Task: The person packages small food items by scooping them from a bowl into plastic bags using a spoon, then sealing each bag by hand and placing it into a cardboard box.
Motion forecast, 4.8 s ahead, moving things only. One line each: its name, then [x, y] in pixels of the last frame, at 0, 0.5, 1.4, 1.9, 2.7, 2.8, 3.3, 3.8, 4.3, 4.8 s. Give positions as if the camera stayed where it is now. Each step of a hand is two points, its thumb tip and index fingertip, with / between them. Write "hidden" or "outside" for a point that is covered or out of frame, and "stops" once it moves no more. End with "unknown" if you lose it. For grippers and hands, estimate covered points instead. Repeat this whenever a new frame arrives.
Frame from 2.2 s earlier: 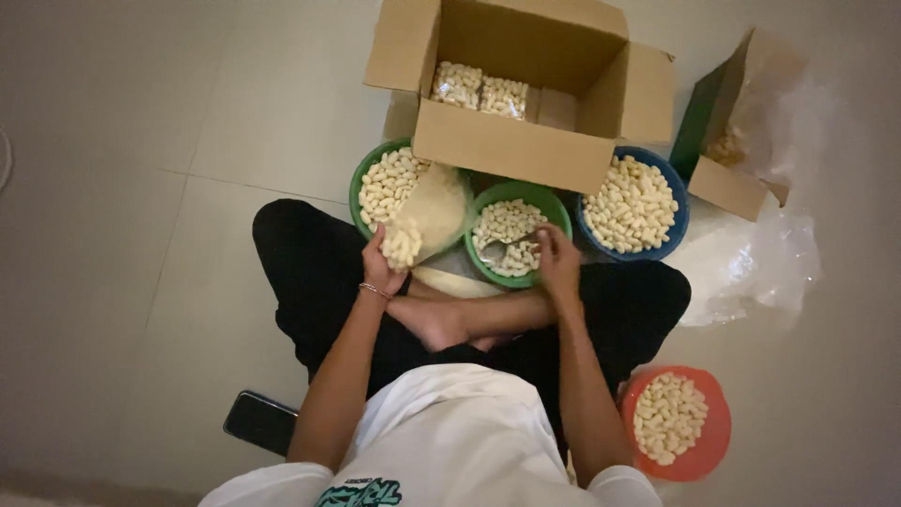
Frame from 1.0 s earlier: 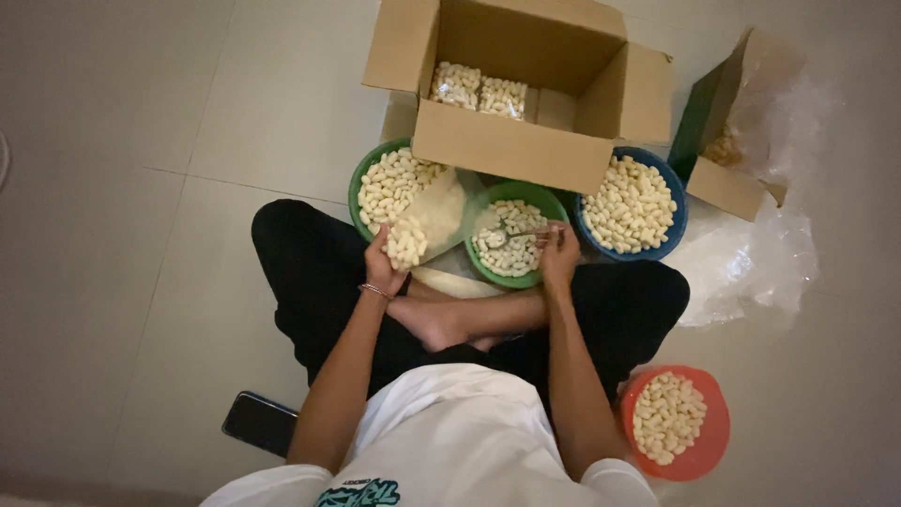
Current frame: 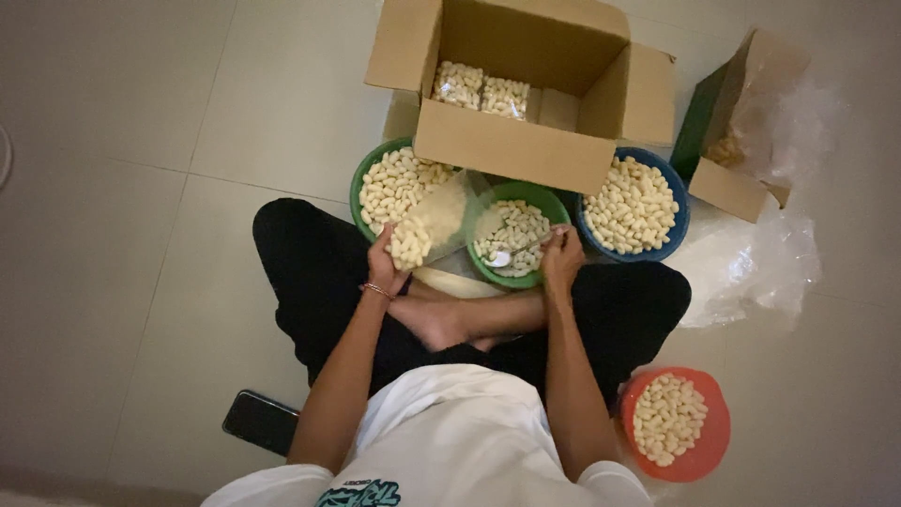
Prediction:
metal spoon: [517, 251] [510, 241] [546, 227] [507, 204] [510, 247] [503, 241] [518, 219] [519, 219] [508, 230] [507, 232]
right hand: [559, 229]/[550, 232] [555, 230]/[543, 227] [610, 218]/[597, 219] [566, 192]/[558, 188] [541, 231]/[535, 228] [530, 233]/[522, 231] [543, 225]/[537, 219] [546, 219]/[530, 234] [538, 225]/[524, 235] [549, 228]/[531, 232]

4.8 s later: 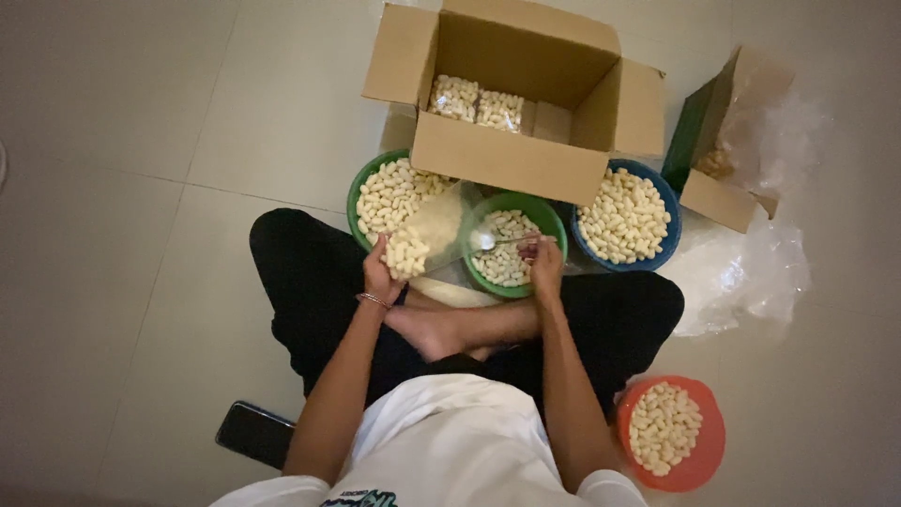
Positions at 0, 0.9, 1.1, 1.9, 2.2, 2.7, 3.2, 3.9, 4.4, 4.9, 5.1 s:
metal spoon: [503, 241] [540, 217] [477, 233] [508, 239] [545, 222] [534, 255] [530, 227] [510, 241] [506, 245] [513, 245] [531, 243]
right hand: [543, 237]/[526, 241] [595, 207]/[574, 215] [530, 219]/[509, 232] [535, 240]/[529, 236] [567, 236]/[556, 221] [556, 242]/[548, 242] [563, 234]/[557, 226] [550, 239]/[538, 236] [546, 239]/[535, 237] [553, 240]/[543, 237] [573, 241]/[566, 240]

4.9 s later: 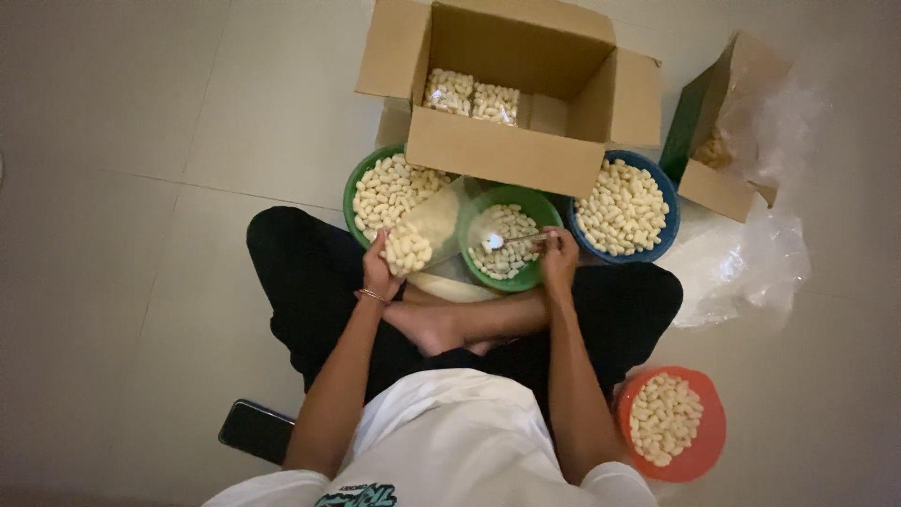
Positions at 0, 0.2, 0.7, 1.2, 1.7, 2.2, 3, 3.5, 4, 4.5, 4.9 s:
metal spoon: [512, 239] [530, 237] [539, 212] [512, 200] [526, 234] [517, 251] [512, 248] [511, 245] [502, 240] [503, 246] [509, 255]
left hand: [376, 232]/[398, 224] [379, 231]/[400, 225] [382, 230]/[403, 227] [391, 232]/[406, 225] [401, 248]/[398, 228] [379, 241]/[393, 223] [384, 237]/[397, 225] [388, 239]/[397, 227] stops
right hand: [552, 234]/[542, 231] [572, 235]/[565, 234] [597, 201]/[588, 200] [546, 216]/[540, 208] [558, 238]/[553, 230] [535, 243]/[530, 246] [548, 237]/[541, 237] [549, 236]/[541, 235] [536, 237]/[529, 231] [536, 242]/[526, 238] [545, 247]/[536, 246]

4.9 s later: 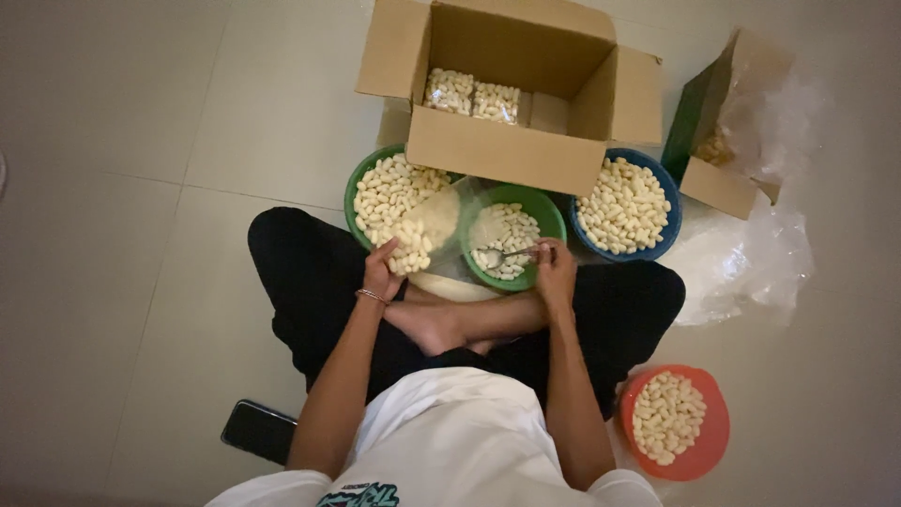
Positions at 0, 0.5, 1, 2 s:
metal spoon: [510, 253] [513, 249] [555, 211] [520, 221]
right hand: [546, 246]/[537, 244] [556, 239]/[547, 237] [612, 208]/[605, 206] [556, 225]/[553, 220]

